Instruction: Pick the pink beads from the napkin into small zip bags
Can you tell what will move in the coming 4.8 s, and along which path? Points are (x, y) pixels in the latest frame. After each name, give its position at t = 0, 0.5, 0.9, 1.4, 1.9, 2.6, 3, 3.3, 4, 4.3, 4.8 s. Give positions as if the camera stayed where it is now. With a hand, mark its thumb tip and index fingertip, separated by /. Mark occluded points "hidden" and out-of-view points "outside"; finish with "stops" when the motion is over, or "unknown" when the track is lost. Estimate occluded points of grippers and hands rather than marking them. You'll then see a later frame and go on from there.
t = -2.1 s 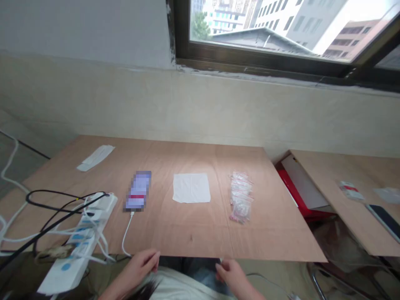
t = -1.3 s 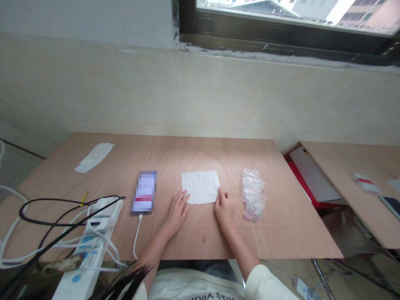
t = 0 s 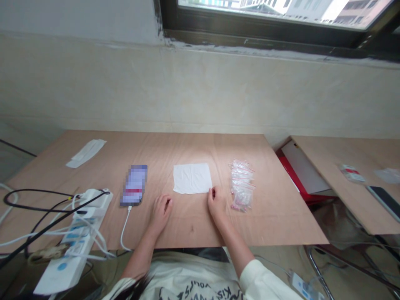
small clear zip bag: (242, 199) (242, 199) (242, 199) (242, 199) (242, 196) (189, 196) (189, 196) (187, 195) (188, 191) (185, 193) (184, 194)
left hand: (171, 201)/(173, 202) (171, 202)/(173, 202) (170, 196)/(171, 198) (172, 197)/(173, 199) (170, 197)/(171, 198) (187, 194)/(187, 198) (188, 196)/(187, 197) (190, 199)/(188, 201) (185, 195)/(181, 199) (179, 192)/(179, 193) (175, 193)/(176, 198)
right hand: (211, 189)/(211, 194) (211, 190)/(211, 195) (212, 189)/(211, 195) (211, 189)/(210, 194) (237, 196)/(238, 191) (203, 202)/(191, 202) (200, 203)/(188, 201) (190, 197)/(189, 197) (193, 193)/(192, 195) (189, 192)/(187, 193) (189, 189)/(193, 187)

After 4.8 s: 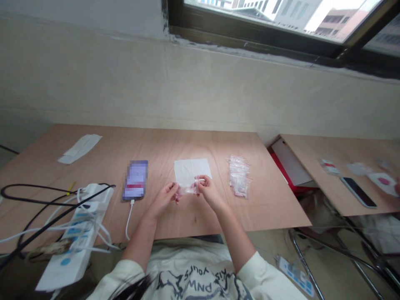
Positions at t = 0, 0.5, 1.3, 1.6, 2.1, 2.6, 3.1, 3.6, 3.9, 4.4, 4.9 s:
small clear zip bag: (188, 186) (182, 176) (182, 171) (181, 171) (179, 173) (175, 173) stops
pink bead: hidden hidden (210, 162) (210, 162) (210, 162) (210, 162) (210, 162) (204, 165) (198, 167) stops
left hand: (180, 185)/(180, 190) (175, 177)/(174, 181) (177, 173)/(174, 176) (177, 172)/(174, 175) (174, 174)/(172, 178) (170, 177)/(168, 179) (168, 177)/(168, 180) stops
right hand: (193, 181)/(196, 179) (192, 179)/(192, 179) (213, 164)/(215, 161) (217, 166)/(215, 165) (226, 166)/(224, 159) (218, 165)/(216, 164) (217, 165)/(215, 161) (206, 166)/(203, 165) (213, 167)/(212, 166) (208, 162)/(207, 158) (207, 161)/(204, 162)

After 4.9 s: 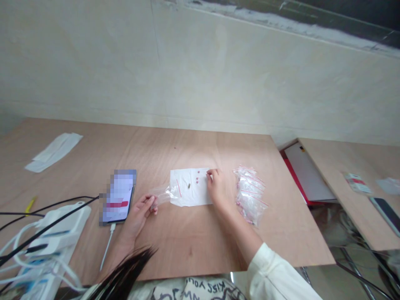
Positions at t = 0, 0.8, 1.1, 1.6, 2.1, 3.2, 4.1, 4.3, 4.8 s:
small clear zip bag: (165, 193) (208, 177) (218, 184) (212, 196) (194, 209) (192, 207) (193, 207) (190, 208) (157, 163)
pink bead: hidden hidden (159, 135) (194, 176) hidden hidden hidden hidden hidden
left hand: (156, 199)/(155, 199) (156, 138)/(155, 135) (162, 143)/(161, 143) (191, 180)/(194, 179) (195, 193)/(194, 195) (186, 193)/(185, 197) (187, 197)/(186, 200) (183, 198)/(183, 202) (149, 151)/(149, 149)
right hand: (210, 175)/(205, 175) (217, 177)/(217, 181) (227, 182)/(230, 184) (223, 193)/(220, 195) (204, 196)/(203, 199) (200, 195)/(201, 197) (198, 196)/(200, 200) (195, 197)/(196, 203) (254, 208)/(270, 211)

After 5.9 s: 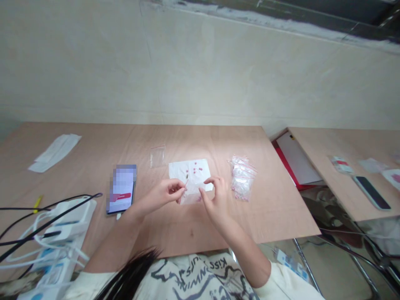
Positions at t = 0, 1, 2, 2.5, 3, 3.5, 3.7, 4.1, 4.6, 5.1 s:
small clear zip bag: (193, 191) (183, 186) (182, 190) (175, 182) (175, 181) (176, 181) (177, 179) (178, 177) (180, 177) (182, 175)
left hand: (186, 190)/(185, 195) (186, 191)/(185, 192) (173, 188)/(176, 189) (170, 185)/(165, 188) (169, 185)/(165, 186) (169, 183)/(164, 184) (172, 183)/(166, 184) (174, 180)/(170, 181) (176, 179)/(171, 180) (181, 175)/(176, 175)
right hand: (202, 188)/(203, 185) (184, 184)/(187, 189) (185, 191)/(182, 190) (186, 184)/(187, 187) (186, 180)/(188, 185) (187, 181)/(189, 185) (187, 181)/(189, 186) (187, 181)/(189, 185) (186, 179)/(189, 184) (188, 178)/(191, 183)

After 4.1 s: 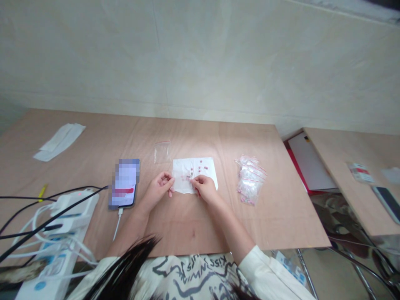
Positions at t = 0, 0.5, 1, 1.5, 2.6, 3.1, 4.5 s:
small clear zip bag: (182, 177) (185, 177) (187, 175) (185, 177) (187, 193) (189, 199) (163, 155)
small clear zip bag: hidden hidden hidden hidden hidden (249, 197) (248, 180)
left hand: (178, 180)/(173, 180) (180, 178)/(175, 179) (186, 175)/(180, 174) (182, 174)/(176, 174) (183, 180)/(184, 182) (184, 184)/(183, 186) (155, 146)/(157, 147)
right hand: (191, 180)/(193, 185) (191, 178)/(193, 184) (193, 177)/(195, 183) (193, 176)/(196, 181) (201, 180)/(201, 181) (198, 183)/(199, 186) (237, 182)/(246, 176)

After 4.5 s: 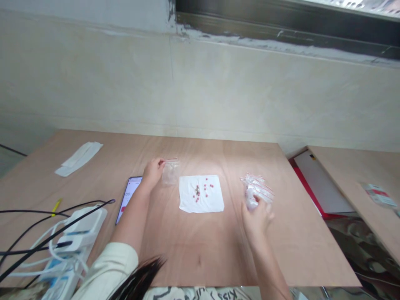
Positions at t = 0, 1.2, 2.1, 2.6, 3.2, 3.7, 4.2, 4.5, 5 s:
small clear zip bag: (255, 200) (209, 222) (199, 231) (203, 219) (193, 199) (191, 198) (193, 197) (196, 197) (197, 198)
left hand: (164, 164)/(166, 164) (197, 220)/(200, 216) (198, 222)/(189, 226) (198, 222)/(195, 226) (184, 198)/(182, 203) (182, 200)/(180, 199) (185, 200)/(180, 200) (189, 197)/(185, 198) (190, 191)/(190, 198)
right hand: (244, 202)/(253, 196) (207, 210)/(202, 214) (198, 222)/(202, 229) (204, 213)/(201, 212) (203, 199)/(203, 201) (201, 199)/(202, 203) (202, 199)/(205, 203) stops

